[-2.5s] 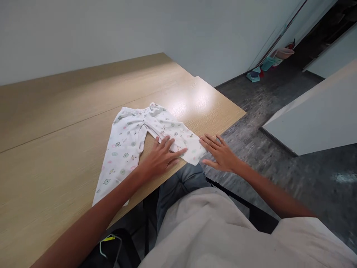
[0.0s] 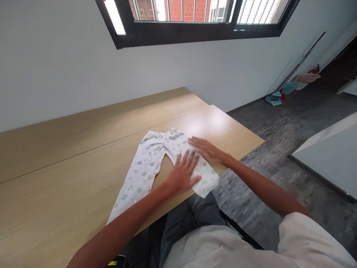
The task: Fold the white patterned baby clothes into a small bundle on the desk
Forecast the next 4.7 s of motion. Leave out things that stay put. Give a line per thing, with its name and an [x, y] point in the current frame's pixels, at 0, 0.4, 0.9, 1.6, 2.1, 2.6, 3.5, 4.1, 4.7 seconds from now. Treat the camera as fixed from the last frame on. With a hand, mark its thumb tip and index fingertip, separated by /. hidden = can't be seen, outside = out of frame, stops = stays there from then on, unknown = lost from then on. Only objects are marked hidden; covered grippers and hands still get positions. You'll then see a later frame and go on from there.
white patterned baby pants: [164, 150] [162, 149] [162, 150] [169, 149] [185, 142] [182, 144] [168, 154] [161, 146] [162, 148]
left hand: [201, 177]/[199, 157] [202, 180]/[204, 166] [206, 201]/[212, 178] [199, 155]/[201, 157] [193, 155]/[194, 158] [192, 156]/[191, 156] [195, 191]/[202, 172] [153, 151]/[150, 141] [146, 154]/[146, 143]
right hand: [197, 149]/[188, 142] [192, 148]/[185, 139] [183, 136]/[181, 127] [186, 131]/[186, 129] [182, 128]/[185, 128] [183, 128]/[184, 128] [183, 134]/[179, 130] [167, 142]/[161, 136] [175, 139]/[170, 130]

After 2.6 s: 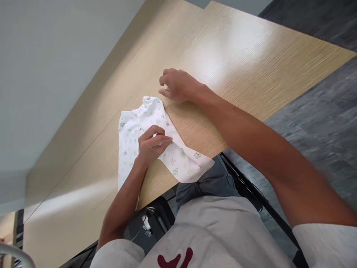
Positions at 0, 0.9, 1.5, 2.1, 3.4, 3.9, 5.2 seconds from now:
white patterned baby pants: [150, 125] [134, 146] [139, 126] [143, 128] [133, 135] [132, 138] [134, 138]
left hand: [172, 137]/[170, 138] [170, 192]/[178, 167] [132, 137]/[128, 123] [129, 139]/[126, 126] [154, 161]/[160, 147] [154, 162]/[159, 149] [149, 162]/[157, 152]
right hand: [157, 91]/[163, 89] [147, 108]/[145, 101] [142, 122]/[136, 112] [152, 113]/[145, 100] [179, 142]/[161, 121] [168, 145]/[155, 137] [159, 139]/[159, 137]

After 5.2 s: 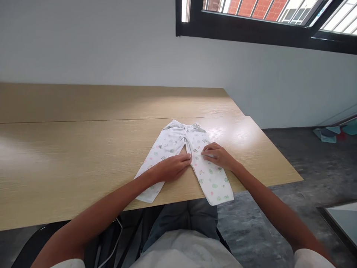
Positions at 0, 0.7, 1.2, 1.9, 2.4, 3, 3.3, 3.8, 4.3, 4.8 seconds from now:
left hand: [187, 167]/[194, 164] [186, 170]/[195, 164] [185, 173]/[191, 161] [186, 171]/[195, 164] [186, 171]/[195, 165] [187, 172]/[193, 154] [187, 171]/[191, 152] [188, 171]/[192, 157] [179, 159]/[182, 145] [182, 162]/[181, 147]
right hand: [205, 157]/[200, 155] [206, 153]/[207, 155] [210, 151]/[211, 154] [211, 154]/[204, 154] [210, 154]/[208, 156] [198, 142]/[204, 144] [201, 141]/[207, 145] [201, 142]/[207, 144] [199, 144]/[196, 141] [199, 143]/[196, 139]

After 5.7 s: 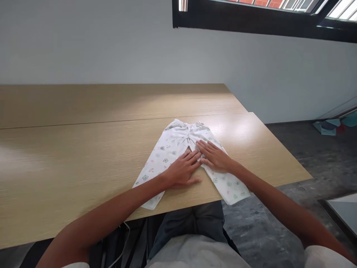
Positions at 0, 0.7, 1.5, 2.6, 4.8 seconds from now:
white patterned baby pants: [187, 145] [187, 146] [188, 148] [189, 150] [210, 180]
left hand: [203, 182]/[205, 160] [203, 183]/[207, 160] [203, 182]/[207, 161] [202, 182]/[208, 166] [281, 266]/[278, 236]
right hand: [202, 159]/[196, 143] [206, 140]/[207, 128] [209, 172]/[206, 153] [206, 160]/[205, 143] [253, 255]/[241, 262]

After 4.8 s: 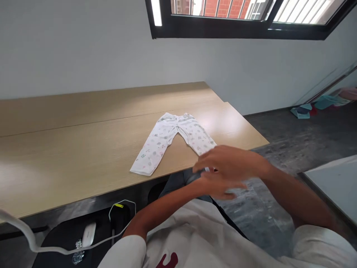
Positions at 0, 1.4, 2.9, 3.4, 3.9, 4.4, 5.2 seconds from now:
white patterned baby pants: [176, 132] [182, 126] [187, 131] [187, 131] [187, 131] [187, 132] [184, 131]
left hand: [236, 192]/[238, 179] [168, 175]/[176, 160] [154, 115]/[150, 116] [163, 120]/[161, 117] [163, 127]/[165, 122] [160, 131]/[165, 124] [175, 136]/[172, 126]
right hand: [201, 167]/[195, 172] [196, 114]/[193, 115] [223, 133]/[221, 132] [213, 129]/[213, 128] [214, 133]/[215, 130] [215, 134]/[215, 130] [212, 126]/[208, 121]

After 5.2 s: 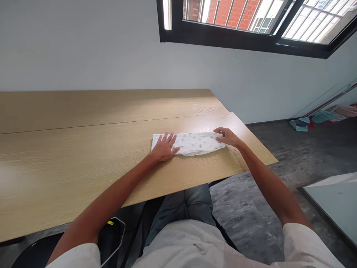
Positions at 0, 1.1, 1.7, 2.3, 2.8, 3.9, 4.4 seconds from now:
white patterned baby pants: [190, 144] [182, 144] [160, 143] [165, 143] [181, 150] [181, 151] [190, 149]
left hand: [179, 148]/[176, 136] [176, 149]/[169, 136] [141, 136]/[144, 133] [154, 144]/[149, 136] [175, 154]/[177, 145] unknown
right hand: [218, 139]/[214, 133] [198, 138]/[202, 131] [213, 129]/[211, 132] [213, 131]/[211, 133] [194, 159]/[193, 161] [198, 160]/[199, 165] [207, 173]/[189, 167]

